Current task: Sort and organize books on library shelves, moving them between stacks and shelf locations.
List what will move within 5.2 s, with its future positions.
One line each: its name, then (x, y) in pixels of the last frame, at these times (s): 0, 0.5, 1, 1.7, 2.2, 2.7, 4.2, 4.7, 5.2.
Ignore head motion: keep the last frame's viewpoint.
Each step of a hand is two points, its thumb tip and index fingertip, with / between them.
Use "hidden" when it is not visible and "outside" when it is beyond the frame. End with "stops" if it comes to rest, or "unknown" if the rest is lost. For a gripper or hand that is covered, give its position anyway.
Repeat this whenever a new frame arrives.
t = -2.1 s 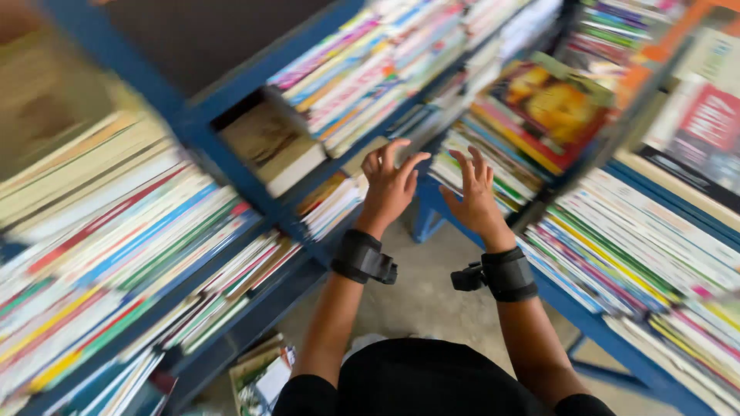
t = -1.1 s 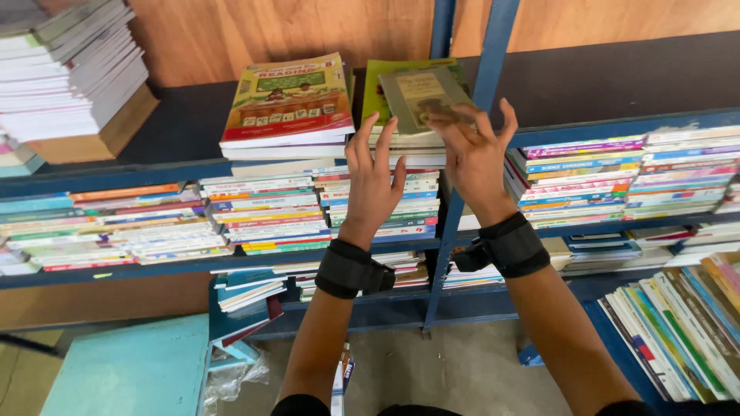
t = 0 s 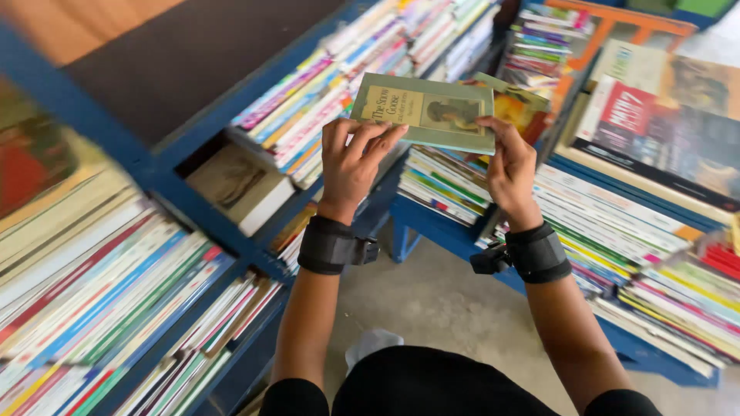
pale green Snow Goose book: (425, 112) (493, 73) (492, 91) (495, 104) (490, 106) (491, 113) (494, 95) stops
green picture book with girl in red dress: (21, 162) (21, 162) (21, 162) (21, 162) (21, 162) (21, 162) (21, 162) (21, 162) (23, 226)
left hand: (380, 137)/(403, 124) (450, 97)/(474, 82) (456, 115)/(475, 106) (468, 121)/(474, 110) (466, 126)/(472, 115) (463, 128)/(466, 104) (303, 209)/(297, 185) (52, 271)/outside (31, 302)/outside
right hand: (498, 145)/(480, 124) (532, 101)/(533, 88) (516, 124)/(521, 107) (496, 149)/(521, 132) (503, 147)/(522, 133) (504, 148)/(521, 133) (339, 209)/(324, 181) (76, 252)/(1, 214) (90, 254)/(29, 270)

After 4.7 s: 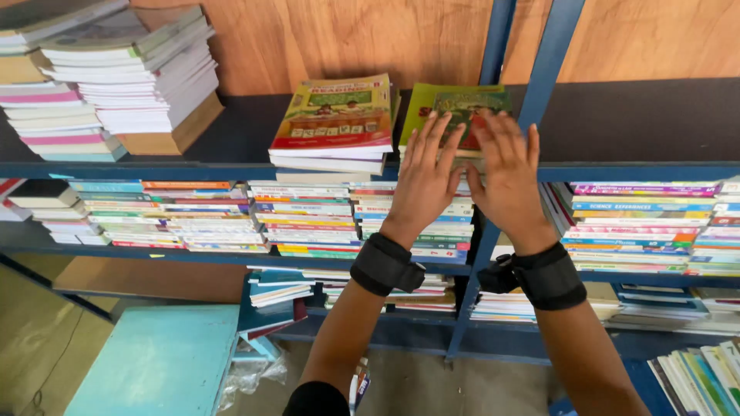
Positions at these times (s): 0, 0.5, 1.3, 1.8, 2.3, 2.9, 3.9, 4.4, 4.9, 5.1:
green picture book with girl in red dress: (472, 119) (463, 137) outside outside outside outside outside stops
lime green Survival Quest book: (430, 104) (430, 104) (430, 104) (430, 104) (430, 104) (430, 104) (430, 104) (430, 104) (430, 104) (461, 129)
left hand: (457, 166)/(461, 127) (429, 170)/(445, 147) (691, 276)/outside outside outside outside (678, 337)/(712, 314) (484, 247)/(488, 208) (437, 199)/(428, 142) (437, 191)/(429, 155)
right hand: (471, 166)/(478, 127) (482, 173)/(461, 158) outside outside outside outside (722, 359)/outside (506, 249)/(511, 216) (448, 187)/(458, 134) (463, 172)/(459, 155)

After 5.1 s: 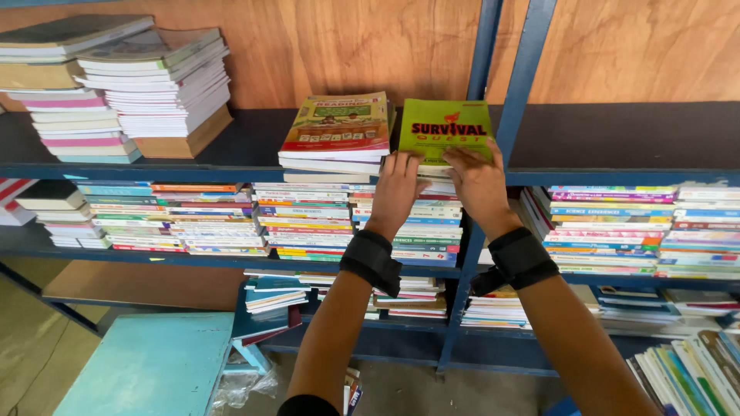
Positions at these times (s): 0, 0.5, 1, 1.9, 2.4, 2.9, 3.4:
lime green Survival Quest book: (446, 132) (464, 167) (596, 243) outside outside outside outside
left hand: (426, 190)/(419, 157) (417, 187)/(435, 166) (510, 223)/(538, 219) outside outside outside outside
right hand: (449, 172)/(446, 156) (496, 203)/(483, 196) (690, 314)/(689, 294) outside outside outside outside

